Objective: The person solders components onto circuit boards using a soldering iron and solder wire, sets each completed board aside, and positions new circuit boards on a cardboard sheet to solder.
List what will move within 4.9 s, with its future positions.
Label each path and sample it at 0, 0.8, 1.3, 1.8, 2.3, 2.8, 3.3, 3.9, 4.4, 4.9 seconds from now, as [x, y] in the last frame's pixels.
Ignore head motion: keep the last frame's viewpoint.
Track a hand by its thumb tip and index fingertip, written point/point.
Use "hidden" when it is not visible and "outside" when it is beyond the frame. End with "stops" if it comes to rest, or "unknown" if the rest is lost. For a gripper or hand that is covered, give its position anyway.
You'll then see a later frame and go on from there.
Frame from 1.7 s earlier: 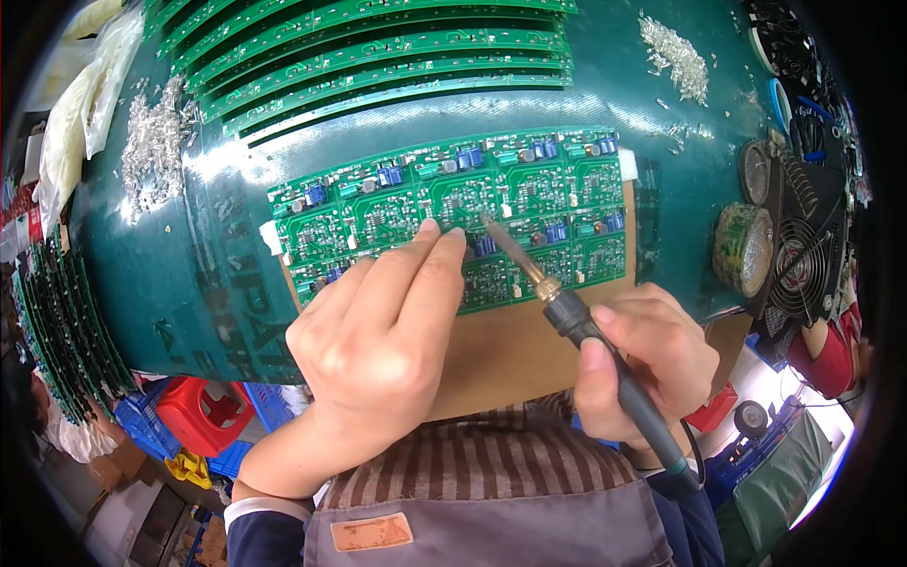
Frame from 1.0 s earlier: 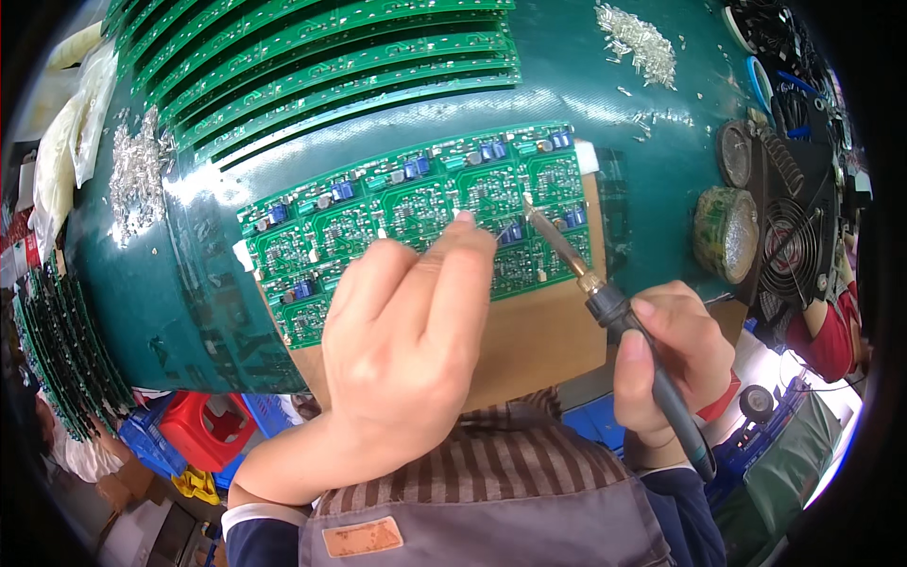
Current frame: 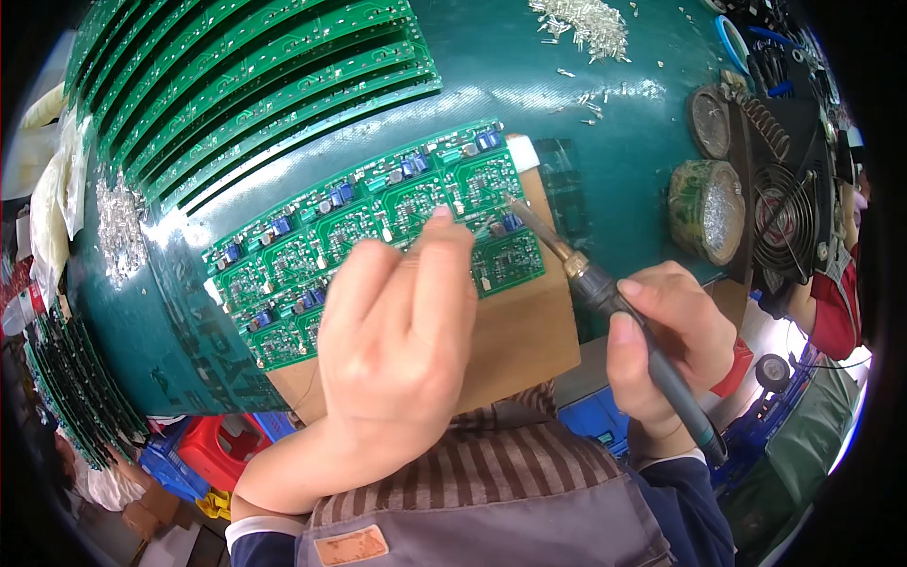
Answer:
soldering iron: [609, 305] [629, 300] [689, 336] [350, 193] [462, 248] [553, 285] [643, 343] outside outside hidden
brown cardboard sheet: [482, 312] [482, 312] [482, 312] [482, 312] [482, 312] [482, 312] [482, 312] [421, 278] [389, 256] outside
green circuit board panel: [371, 234] [383, 226] [372, 247] [336, 267] [331, 312] [391, 350] [502, 420] outside outside outside
thin solder wire: [485, 223] [507, 212] [406, 275] [314, 335] [249, 377] [318, 435] [417, 495] hidden hidden hidden
left hand: [438, 255]/[451, 226] [459, 250]/[474, 220] [421, 239]/[422, 232] [267, 367]/[261, 360] [289, 382]/[214, 337] [312, 418]/[285, 415] [389, 519]/[376, 521] [302, 391]/[309, 357] [231, 319]/[219, 294] unknown
right hand: [609, 314]/[629, 288] [620, 309]/[643, 279] [660, 302]/[710, 288] [417, 297]/[353, 217] [441, 361]/[428, 311] [467, 330]/[498, 351] [511, 315]/[508, 332] outside outside unknown

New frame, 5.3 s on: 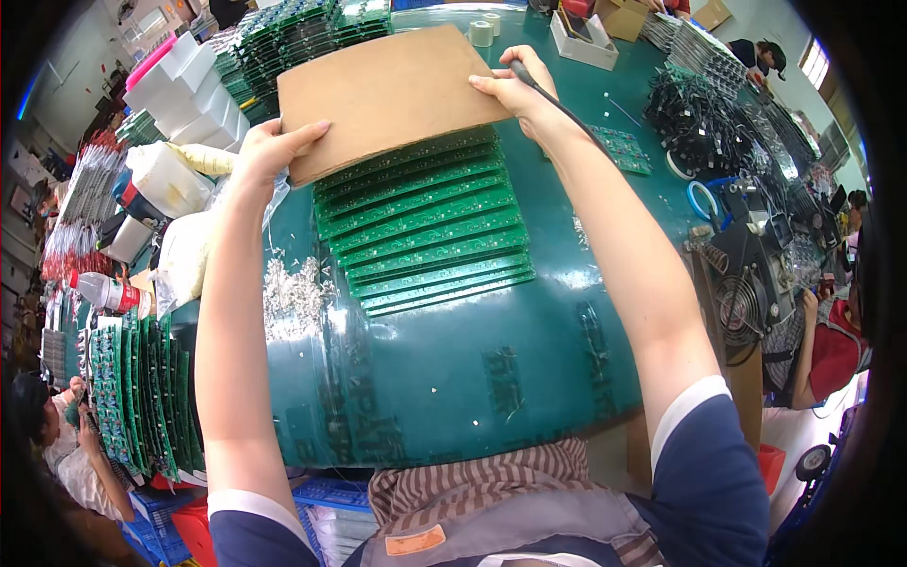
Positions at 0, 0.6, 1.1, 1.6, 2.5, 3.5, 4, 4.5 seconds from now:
soldering iron: [520, 71] [510, 84] [480, 65] [583, 339] [564, 392] [626, 401] [620, 422] [614, 419]
brown cardboard sheet: [390, 99] [400, 114] [373, 90] [452, 385] [481, 434] [501, 425] stops
green circuit board panel: hidden hidden hidden [444, 354] [465, 379] [488, 358] stops
left hand: [326, 121]/[308, 127] [330, 134]/[310, 143] [277, 126]/[283, 131] [314, 374]/[310, 362] [365, 463]/[379, 435] [492, 402]/[515, 383] [530, 393]/[535, 395] [534, 392]/[542, 385]
right hand: [467, 79]/[497, 61] [462, 97]/[492, 73] [458, 71]/[493, 56] [566, 362]/[579, 347] [576, 419]/[557, 411] [628, 420]/[619, 386] [611, 431]/[620, 408] [607, 428]/[616, 404]

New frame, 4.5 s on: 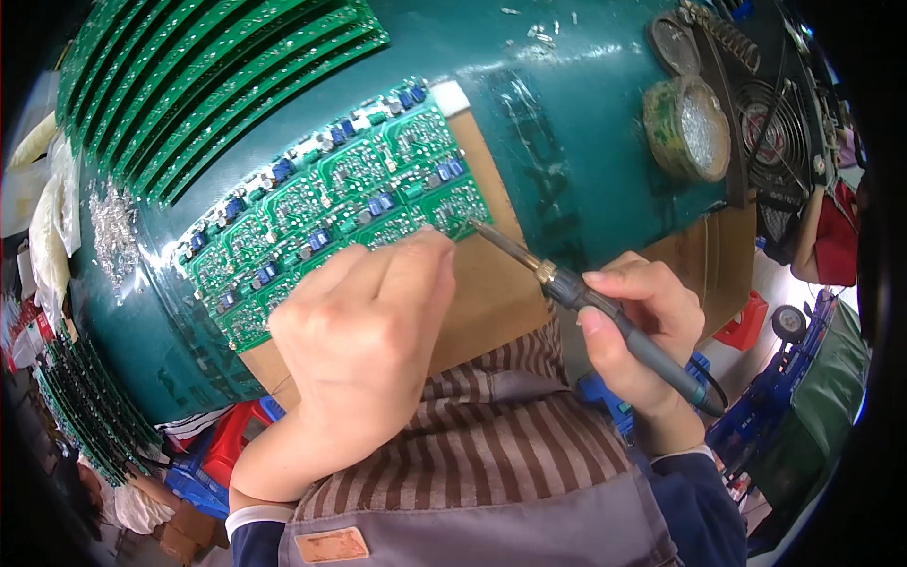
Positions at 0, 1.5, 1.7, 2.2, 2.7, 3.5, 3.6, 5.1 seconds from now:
soldering iron: [588, 303] [544, 345] [528, 341] [528, 353] [463, 368] [722, 249] [723, 244] [506, 259]
green circuit board panel: [333, 213] [330, 219] [327, 222] [321, 223] [313, 228] [332, 214] [332, 214] [312, 206]
thin solder wire: [461, 232] [393, 267] [396, 266] [400, 271] [341, 290] [301, 259] [303, 247] [347, 202]
left hand: [429, 257]/[437, 248] [368, 297]/[365, 279] [367, 296]/[366, 280] [363, 312]/[364, 281] [327, 320]/[321, 304] [278, 291]/[276, 273] [276, 276]/[272, 257] [321, 229]/[315, 225]
right hand: [576, 315]/[590, 276] [535, 353]/[545, 316] [520, 349]/[530, 313] [514, 359]/[521, 328] [459, 373]/[461, 344] [719, 229]/[731, 215] [718, 224]/[730, 210] [492, 267]/[505, 223]

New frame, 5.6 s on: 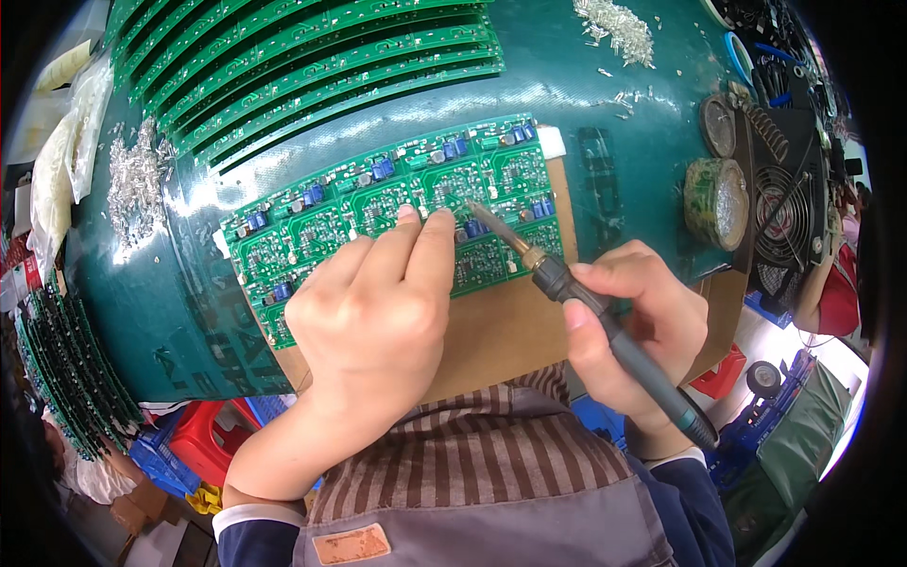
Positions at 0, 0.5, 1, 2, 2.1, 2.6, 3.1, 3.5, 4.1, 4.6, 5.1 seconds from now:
soldering iron: [578, 298] [536, 322] [520, 316] [454, 336] [450, 337] [618, 332] [650, 295] [392, 358] [379, 358] [406, 421] [402, 416]
thin solder wire: [459, 213] [384, 236] [397, 233] [337, 256] [336, 257] [316, 264] [299, 270] [285, 275] [284, 276] [313, 336] [312, 330]
left hand: [414, 239]/[431, 220] [357, 265]/[359, 250] [372, 259]/[376, 247] [312, 282]/[311, 280] [314, 285]/[313, 283] [299, 281]/[306, 269] [255, 297]/[243, 287] [266, 295]/[255, 290] [273, 301]/[264, 293] [295, 355]/[292, 343] [297, 350]/[292, 338]
right hand: [564, 305]/[585, 271] [523, 330]/[541, 297] [503, 322]/[521, 291] [442, 338]/[452, 310] [441, 341]/[449, 310] [609, 337]/[633, 311] [642, 299]/[660, 276] [382, 358]/[387, 332] [371, 359]/[373, 333] [405, 420]/[402, 403] [397, 415]/[399, 397]

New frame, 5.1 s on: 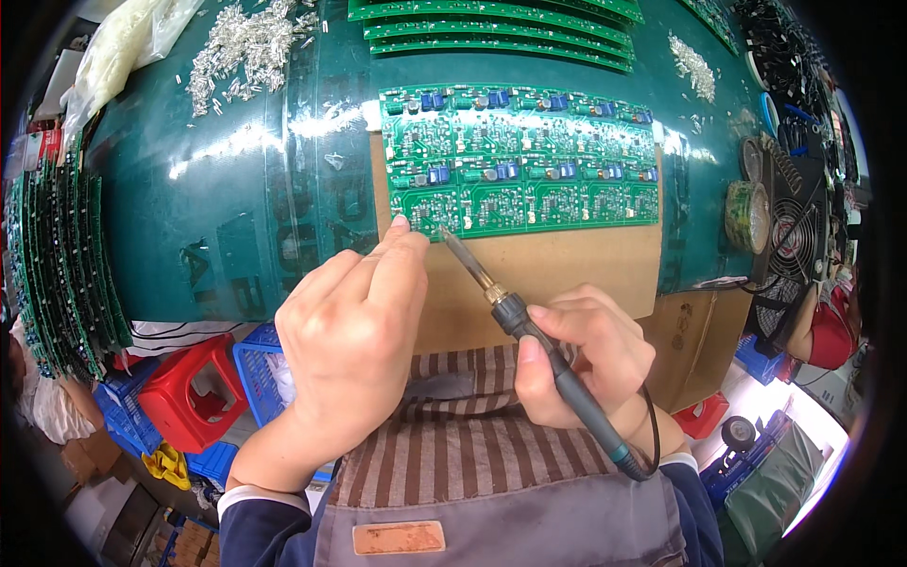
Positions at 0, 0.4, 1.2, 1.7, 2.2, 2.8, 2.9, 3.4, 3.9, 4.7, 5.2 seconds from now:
soldering iron: [531, 335] [561, 335] [585, 326] [706, 297] [707, 234] [740, 99] [767, 75] [714, 22] [773, 143] outside outside
brown cardboard sheet: [522, 258] [522, 258] [522, 258] [522, 258] [522, 258] [517, 236] [523, 220] [557, 223] [534, 65] outside outside
green circuit board panel: [524, 159] [527, 159] [528, 159] [553, 159] [519, 163] [656, 95] [699, 41] [678, 8] [723, 21] stops
thin solder wire: [435, 237] [444, 235] [498, 230] hidden hidden hidden hidden hidden hidden hidden hidden
left hand: [404, 260]/[411, 240] [402, 262]/[413, 244] [462, 254]/[480, 235] [427, 206]/[431, 190] [387, 238]/[348, 210] [382, 352]/[416, 239] [378, 360]/[428, 248] [380, 296]/[392, 214] [352, 112]/[354, 122] outside outside
right hand: [522, 336]/[535, 311] [548, 341]/[567, 314] [574, 331]/[594, 304] [703, 307]/[713, 285] [652, 221]/[681, 192] [688, 165]/[740, 100] [721, 113]/[764, 62] [701, 55]/[707, 6] [743, 169]/[749, 111] outside outside

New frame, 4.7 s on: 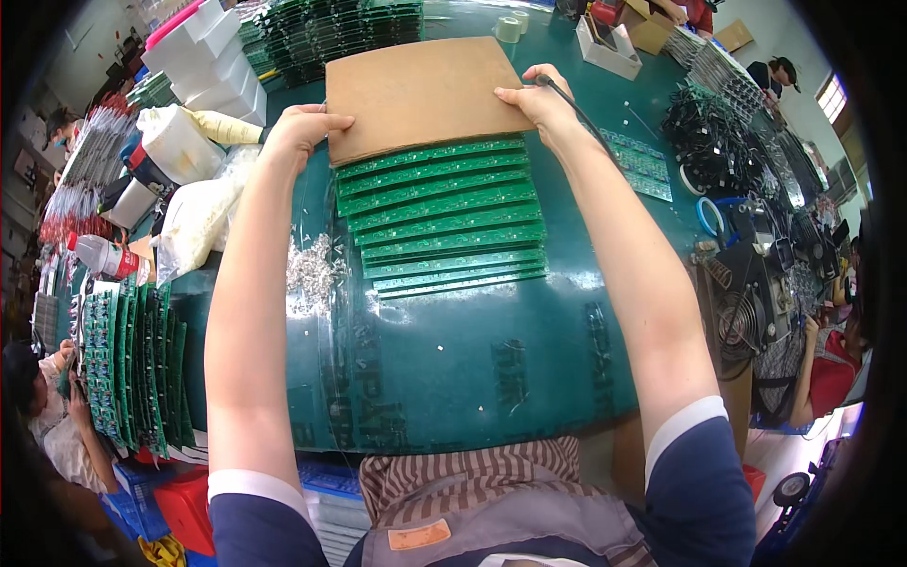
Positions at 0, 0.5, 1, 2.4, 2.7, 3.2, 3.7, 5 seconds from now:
soldering iron: [547, 85] [544, 87] [617, 124] [660, 385] [664, 388] [688, 401] [602, 386] [620, 410]
brown cardboard sheet: [422, 96] [420, 104] [432, 113] [562, 424] [570, 422] [596, 433] [506, 416] [530, 398]
green circuit board panel: hidden hidden hidden [558, 367] [567, 366] [593, 378] [503, 358] [516, 355]
thin solder wire: hidden hidden hidden hidden [415, 414] [449, 435] hidden [572, 439]
left hand: [349, 115]/[335, 109] [353, 122]/[333, 114] [320, 152]/[323, 129] [476, 456]/[496, 408] [482, 438]/[505, 409] [517, 447]/[535, 424] [403, 446]/[424, 398] [552, 446]/[560, 435]
right hand: [491, 90]/[519, 78] [490, 97]/[519, 81] [557, 134]/[592, 100] [651, 416]/[660, 404] [656, 403]/[662, 404] [678, 411]/[681, 414] [605, 402]/[598, 401] [569, 442]/[607, 420]

